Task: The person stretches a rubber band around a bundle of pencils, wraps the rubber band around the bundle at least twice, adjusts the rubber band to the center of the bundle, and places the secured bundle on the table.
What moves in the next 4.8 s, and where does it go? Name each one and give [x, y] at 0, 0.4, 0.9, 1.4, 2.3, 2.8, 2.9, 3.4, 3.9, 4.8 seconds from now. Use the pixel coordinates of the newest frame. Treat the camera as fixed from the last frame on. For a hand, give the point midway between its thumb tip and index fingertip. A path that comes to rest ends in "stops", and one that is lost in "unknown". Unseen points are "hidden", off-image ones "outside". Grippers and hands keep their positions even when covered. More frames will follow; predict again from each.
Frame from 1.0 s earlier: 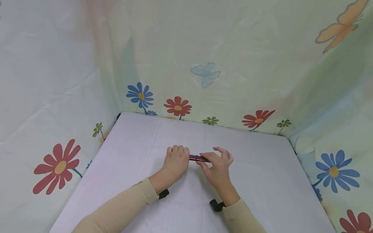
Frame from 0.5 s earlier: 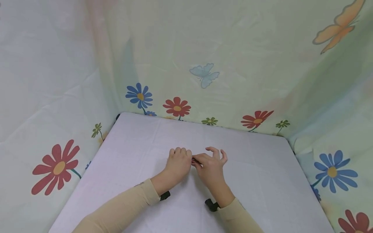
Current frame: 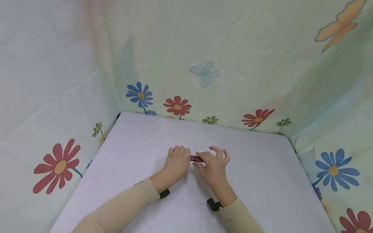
right hand: [203, 159] [204, 159] [206, 158] [210, 156] [209, 155] [208, 156] [208, 156] [209, 156] [209, 157] [211, 161]

